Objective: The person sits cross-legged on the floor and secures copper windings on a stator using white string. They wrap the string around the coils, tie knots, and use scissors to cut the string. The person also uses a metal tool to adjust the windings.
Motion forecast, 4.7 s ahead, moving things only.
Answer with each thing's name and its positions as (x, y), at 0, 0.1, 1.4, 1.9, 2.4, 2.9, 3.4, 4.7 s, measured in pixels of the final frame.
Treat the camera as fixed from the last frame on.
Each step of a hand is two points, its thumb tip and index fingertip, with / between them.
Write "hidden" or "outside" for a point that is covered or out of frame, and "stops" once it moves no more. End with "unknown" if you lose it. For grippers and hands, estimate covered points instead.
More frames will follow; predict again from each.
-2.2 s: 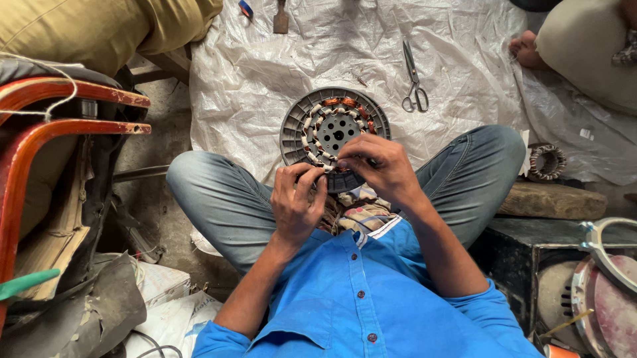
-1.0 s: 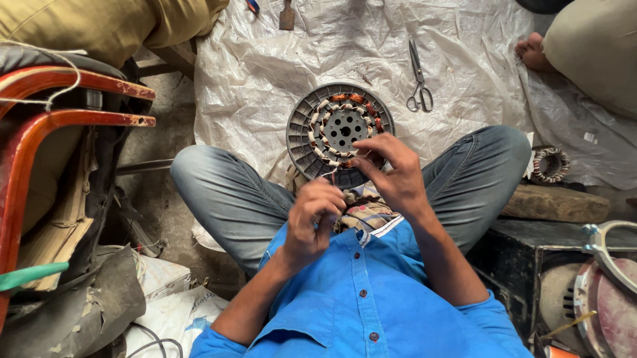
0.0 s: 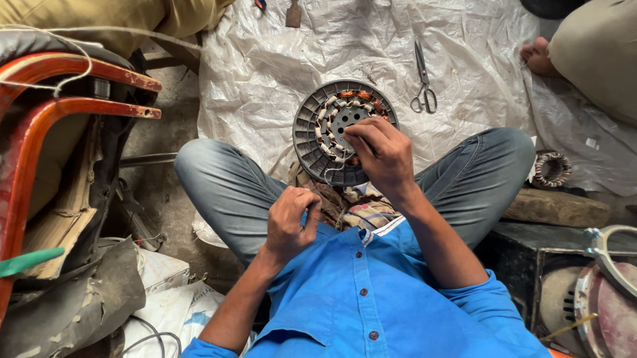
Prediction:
white string: (332, 169) (332, 172) (329, 176) (347, 175) (349, 210) (359, 218) (350, 217) (372, 220)
left hand: (320, 201)/(314, 198) (318, 199)/(313, 197) (336, 213)/(336, 208) (336, 214)/(337, 208) (353, 246)/(350, 244) (391, 249)/(376, 249) (395, 286)/(383, 280) (388, 286)/(400, 283)
right hand: (347, 136)/(349, 131) (347, 133)/(349, 128) (354, 167)/(358, 156) (357, 200)/(358, 181) (355, 274)/(349, 260) (346, 310)/(329, 293) (369, 218)/(360, 212) (377, 211)/(372, 210)

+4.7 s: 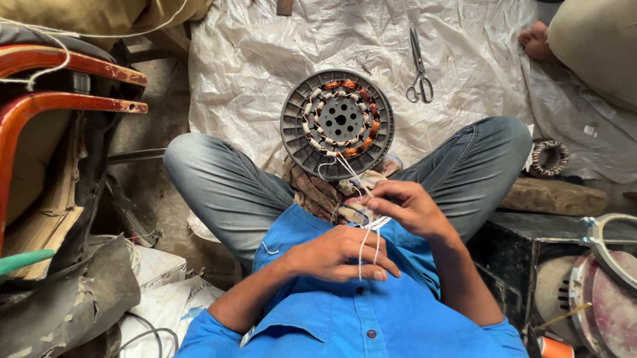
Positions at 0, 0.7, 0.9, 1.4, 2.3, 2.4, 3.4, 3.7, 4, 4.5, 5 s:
white string: (366, 214) (365, 217) (370, 218) (374, 217) (374, 219) (371, 222) (368, 221) (375, 219) (395, 241) (389, 248) (392, 228)
left hand: (382, 280)/(395, 276) (392, 259)/(398, 255) (396, 266)/(406, 253) (390, 279)/(400, 260) (397, 257)/(402, 260) (405, 272)/(410, 268) (400, 288)/(403, 284) (372, 225)/(377, 218) (376, 234)/(388, 227) (431, 347)/(438, 351) (373, 260)/(375, 250)
right hand: (372, 204)/(367, 204) (380, 232)/(374, 228) (378, 224)/(381, 224) (395, 240)/(398, 237) (424, 233)/(422, 220) (392, 200)/(387, 188) (377, 227)/(367, 218) (419, 271)/(413, 274) outside (353, 183)/(344, 177) (468, 281)/(435, 293)

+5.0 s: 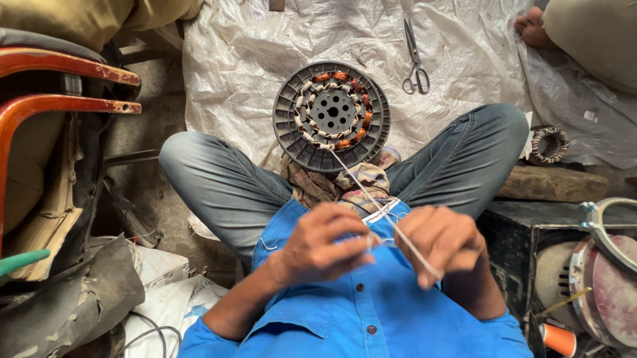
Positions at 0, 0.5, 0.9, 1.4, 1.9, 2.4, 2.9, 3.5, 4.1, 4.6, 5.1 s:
white string: (388, 221) (375, 232) (412, 228) (390, 215) (395, 211) (382, 212) (363, 223) (366, 217) (361, 217) (371, 227) (380, 224)
left hand: (370, 254)/(371, 244) (317, 160)/(328, 151) (326, 154)/(329, 145) (330, 156)/(335, 141) (321, 156)/(331, 143) (344, 238)/(354, 231) (339, 217)/(337, 203) (382, 207)/(375, 189) (359, 199)/(358, 196) (340, 188)/(349, 196) (321, 167)/(333, 174)
right hand: (464, 271)/(432, 285) (428, 317)/(415, 316) (496, 309)/(474, 308) (345, 191)/(346, 173) (345, 229)/(334, 215) (375, 192)/(371, 193) (363, 198)/(357, 192) (378, 181)/(374, 172) (363, 201)/(361, 188) (368, 180)/(367, 178) (363, 156)/(367, 151)

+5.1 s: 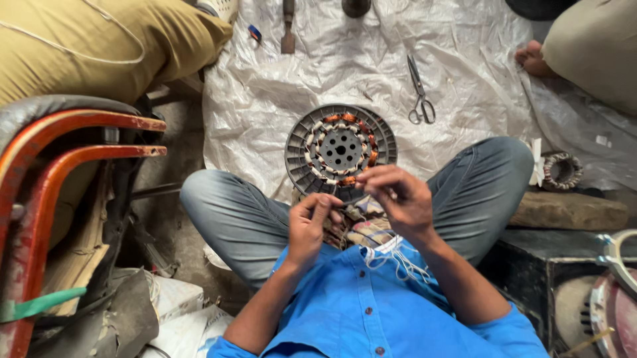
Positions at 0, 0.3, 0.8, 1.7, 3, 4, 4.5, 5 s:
white string: (388, 255) (387, 253) (384, 251) (383, 252) (390, 253) (382, 251) (337, 237) (373, 245)
left hand: (328, 198)/(340, 203) (335, 198)/(325, 191) (335, 197)/(329, 194) (335, 198)/(330, 196) (328, 191)/(320, 184) (336, 250)/(330, 248) (322, 297)/(321, 290) (351, 241)/(349, 229)
right hand: (368, 189)/(371, 184) (358, 171)/(361, 168) (354, 169)/(357, 169) (352, 172)/(357, 170) (344, 164)/(344, 155) (365, 189)/(366, 169) (339, 236)/(327, 232) (465, 280)/(447, 266)

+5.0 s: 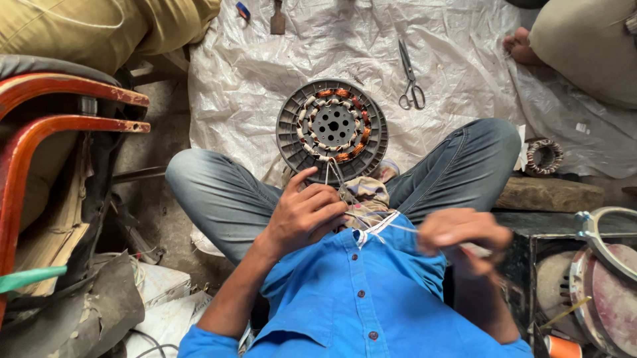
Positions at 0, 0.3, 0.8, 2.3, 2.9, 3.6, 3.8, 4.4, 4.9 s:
white string: (370, 223) (382, 227) (348, 215) (406, 241) (420, 223) (404, 237) (404, 226) (414, 201) (413, 198)
left hand: (348, 220)/(346, 207) (341, 239)/(337, 235) (356, 245)/(349, 238) (345, 278)/(346, 270) (363, 284)/(359, 255) (365, 320)/(351, 307) (367, 319)/(354, 304) (324, 162)/(334, 150) (324, 163)/(335, 152)
right hand: (462, 253)/(444, 241) (602, 178)/(577, 162) (385, 264)/(378, 249) unknown

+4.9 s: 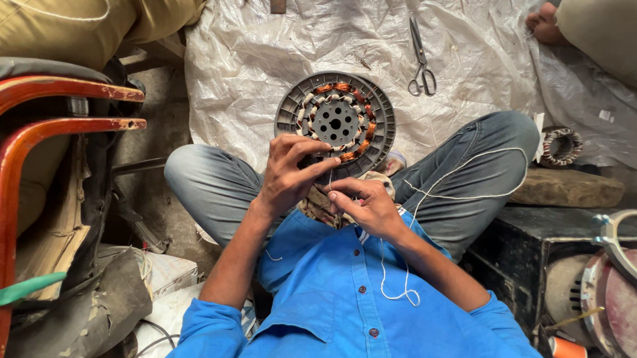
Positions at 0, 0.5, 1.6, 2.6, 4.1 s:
white string: (416, 207) (417, 207) (417, 204) (420, 204) (396, 169)
stator with copper windings: (335, 123) (335, 123) (335, 123) (353, 117) (346, 116)
dark grey ribbed plastic spool: (334, 128) (334, 128) (334, 128) (346, 121) (339, 122)
left hand: (324, 170)/(335, 160) (328, 165)/(332, 152) (320, 168)/(333, 160) (324, 124)/(321, 90) (317, 203)/(315, 199)
right hand: (333, 196)/(326, 192) (339, 197)/(330, 193) (338, 199)/(328, 195) (352, 191)/(344, 185) (411, 163)/(415, 155)

